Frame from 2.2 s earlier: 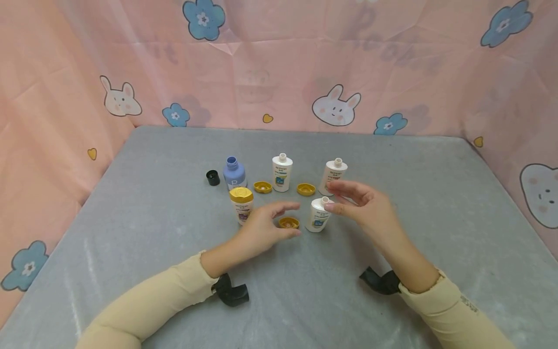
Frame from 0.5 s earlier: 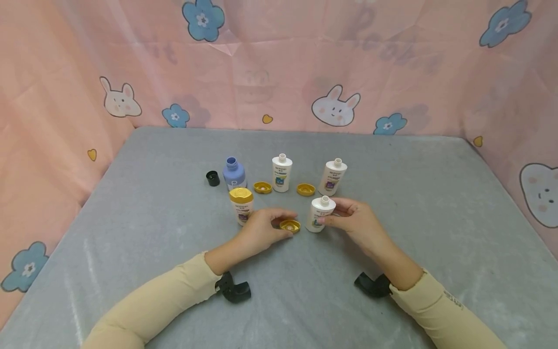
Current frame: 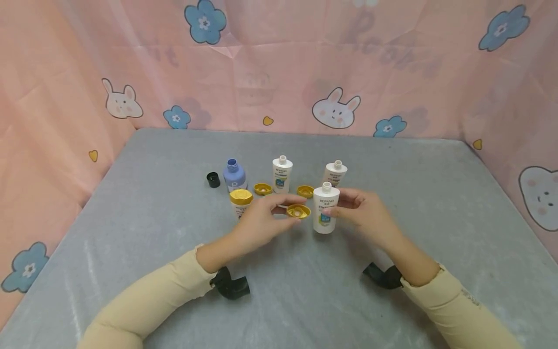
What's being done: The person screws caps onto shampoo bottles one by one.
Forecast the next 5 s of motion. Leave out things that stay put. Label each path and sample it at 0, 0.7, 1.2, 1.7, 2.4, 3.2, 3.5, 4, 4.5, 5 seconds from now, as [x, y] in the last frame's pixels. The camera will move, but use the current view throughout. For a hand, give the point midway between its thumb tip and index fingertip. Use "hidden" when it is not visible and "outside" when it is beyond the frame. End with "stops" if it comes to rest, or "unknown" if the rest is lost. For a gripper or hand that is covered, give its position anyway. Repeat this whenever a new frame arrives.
white shampoo bottle with blue label: [325, 210] [327, 202] [326, 209] [324, 212] [321, 220] [320, 224] [320, 224] [323, 217] stops
gold oval cap: [298, 211] [294, 188] [291, 187] [291, 190] [298, 198] [299, 205] [298, 207] [301, 198] stops
left hand: [310, 211] [303, 190] [298, 189] [300, 191] [305, 196] [307, 204] [308, 205] [305, 195] [309, 198] [311, 197]
right hand: [330, 200] [329, 192] [329, 203] [324, 204] [319, 213] [316, 217] [317, 217] [319, 210] stops

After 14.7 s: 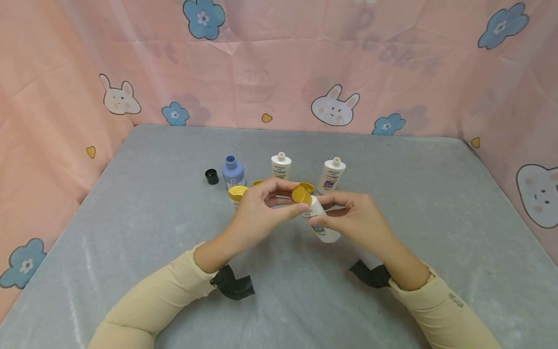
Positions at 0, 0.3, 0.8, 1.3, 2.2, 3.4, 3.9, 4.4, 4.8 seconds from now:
white shampoo bottle with blue label: [320, 219] [319, 224] [322, 216] [320, 217] [322, 217] [316, 219] [309, 212] [305, 215] [304, 215]

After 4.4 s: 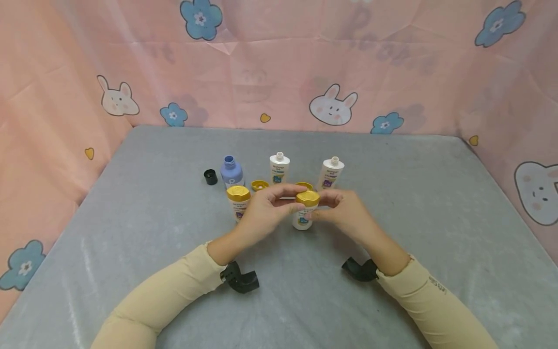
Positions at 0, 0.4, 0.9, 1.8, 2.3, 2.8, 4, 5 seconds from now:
blue bottle: [232, 174] [232, 174] [232, 174] [232, 174] [232, 174] [231, 173] [236, 168] [302, 147]
black round cap: [210, 176] [210, 176] [210, 176] [210, 176] [210, 176] [208, 177] [205, 174] [230, 150]
left hand: [313, 197] [312, 199] [305, 184] [216, 148] [216, 165] [221, 171] [220, 171] [242, 150]
right hand: [313, 208] [313, 208] [311, 196] [246, 158] [239, 159] [241, 165] [244, 166] [309, 141]

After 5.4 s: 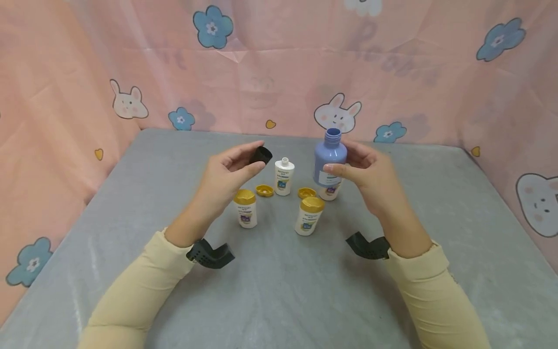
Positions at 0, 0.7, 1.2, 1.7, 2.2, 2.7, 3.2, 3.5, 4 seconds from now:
blue bottle: [330, 158] [331, 181] [319, 199] [316, 204] stops
black round cap: [262, 156] [279, 164] [286, 173] [291, 182] [294, 184] stops
left hand: [271, 154] [287, 163] [290, 169] [297, 179] [299, 181] [296, 178] [298, 180] [296, 174] [298, 179]
right hand: [337, 151] [334, 175] [319, 192] [315, 197] stops

